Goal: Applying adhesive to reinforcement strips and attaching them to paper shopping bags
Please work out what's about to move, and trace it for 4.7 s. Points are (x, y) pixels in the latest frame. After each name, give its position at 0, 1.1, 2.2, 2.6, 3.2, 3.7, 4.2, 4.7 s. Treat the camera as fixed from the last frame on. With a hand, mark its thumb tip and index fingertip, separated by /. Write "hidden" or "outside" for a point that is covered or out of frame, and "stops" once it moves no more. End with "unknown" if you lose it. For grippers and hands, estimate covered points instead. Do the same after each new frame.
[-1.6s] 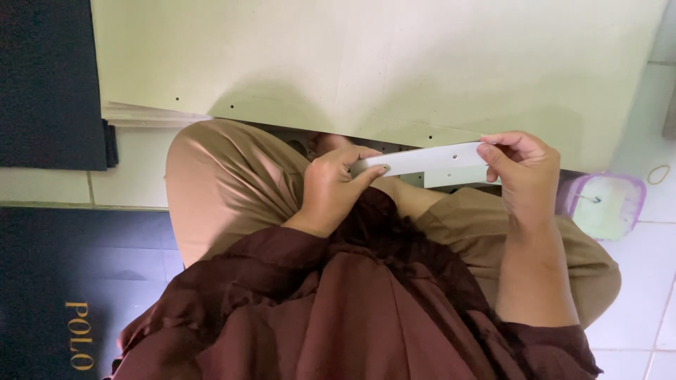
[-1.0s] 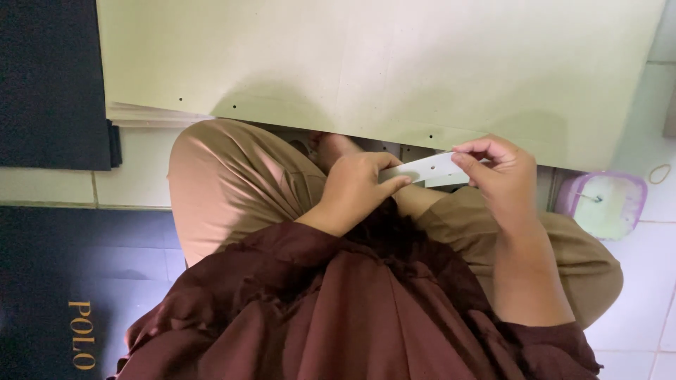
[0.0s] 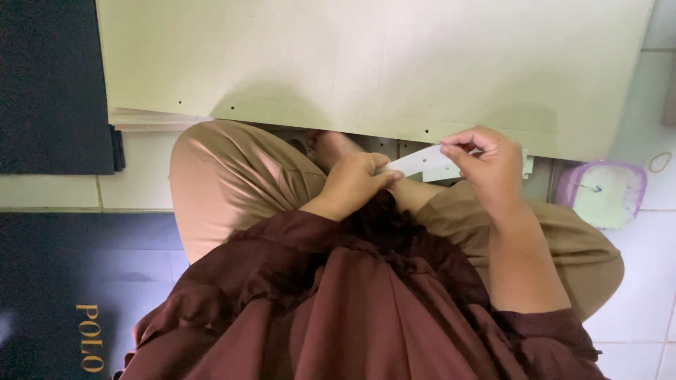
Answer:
white two-hole reinforcement strip: (412, 165) (413, 168) (387, 173) (414, 170) (446, 178) (511, 169) (426, 114) (311, 121)
white two-hole reinforcement strip: (412, 166) (413, 169) (390, 169) (384, 167) (361, 103) (410, 73) (423, 67) (423, 67)
left hand: (396, 178)/(391, 181) (403, 181)/(398, 182) (392, 134)/(409, 148) (400, 152)/(415, 143) (330, 63)/(366, 47) (386, 40)/(398, 32) (308, 119)/(318, 100) (215, 121)/(213, 98)
right hand: (445, 150)/(446, 141) (430, 156)/(430, 147) (420, 150)/(418, 157) (426, 169)/(423, 177) (489, 191)/(491, 207) (575, 204)/(585, 228) (493, 150)/(502, 143) (374, 125)/(375, 118)

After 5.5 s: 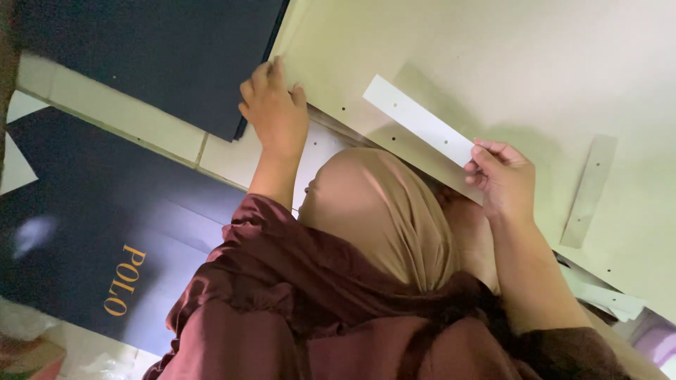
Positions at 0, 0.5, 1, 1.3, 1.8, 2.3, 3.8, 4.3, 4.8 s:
white two-hole reinforcement strip: (421, 122) (402, 125) (405, 116) (394, 132) (388, 128) (386, 128) (385, 126) (382, 122) (379, 118)
left hand: (295, 90)/(278, 60) (296, 99)/(304, 97) (339, 121)/(346, 123) (340, 120)/(346, 121) (344, 115)/(347, 122) (345, 113)/(347, 121) (347, 113)/(347, 119) stops
right hand: (479, 149)/(477, 143) (459, 144)/(462, 136) (462, 142)/(466, 134) (452, 150)/(455, 143) (445, 145)/(449, 138) (442, 148)/(444, 140) (434, 148)/(436, 141) (416, 142)/(405, 137) (392, 143)/(385, 133)

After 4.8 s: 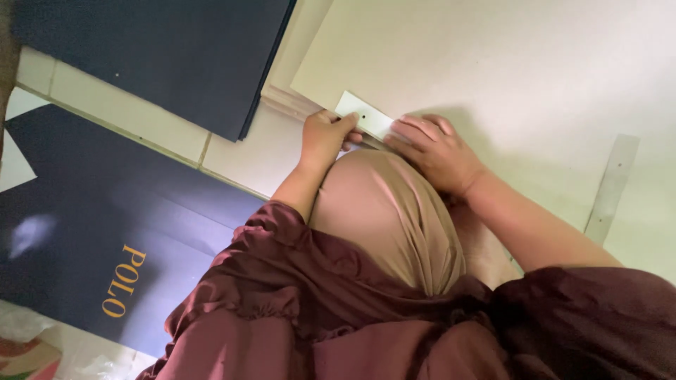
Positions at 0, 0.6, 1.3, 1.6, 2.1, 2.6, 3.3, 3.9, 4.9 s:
white two-hole reinforcement strip: (612, 192) (612, 192) (612, 192) (612, 192) (612, 192) (612, 192) (626, 271) (663, 333) (642, 354)
large cream paper bag sheet: (502, 111) (502, 129) stops
left hand: (352, 117)/(352, 124) (366, 138)/(388, 122) (370, 137)/(391, 127) (363, 132)/(387, 124) (356, 128)/(387, 130) (379, 113)/(412, 79) (516, 267)/(527, 249) (572, 299)/(619, 294) (580, 300)/(593, 305)
right hand: (396, 151)/(390, 141) (397, 149)/(388, 137) (402, 157)/(387, 132) (414, 166)/(404, 141) (509, 179)/(509, 175) (559, 234)/(591, 234) (596, 286)/(592, 276) (624, 321)/(613, 310) outside/(665, 283)

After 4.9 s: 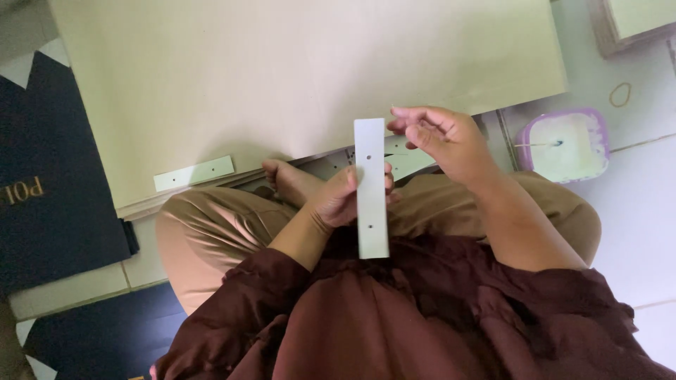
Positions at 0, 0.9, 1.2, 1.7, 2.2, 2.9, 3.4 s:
white two-hole reinforcement strip: (371, 189) (352, 142) (381, 105) (385, 103) (385, 113) (391, 121) (390, 125)
large cream paper bag sheet: (308, 76) (308, 76) (308, 76) (308, 76) (303, 90) (306, 96) (306, 102)
left hand: (352, 175)/(385, 164) (337, 158)/(336, 120) (355, 160)/(365, 149) (340, 152)/(345, 152) (367, 135)/(371, 134) (367, 146)/(367, 143) (367, 143)/(368, 145)
right hand: (402, 129)/(392, 111) (397, 153)/(397, 125) (424, 113)/(424, 83) (425, 109)/(424, 83) (425, 120)/(419, 94) (430, 133)/(427, 108) (430, 136)/(426, 112)

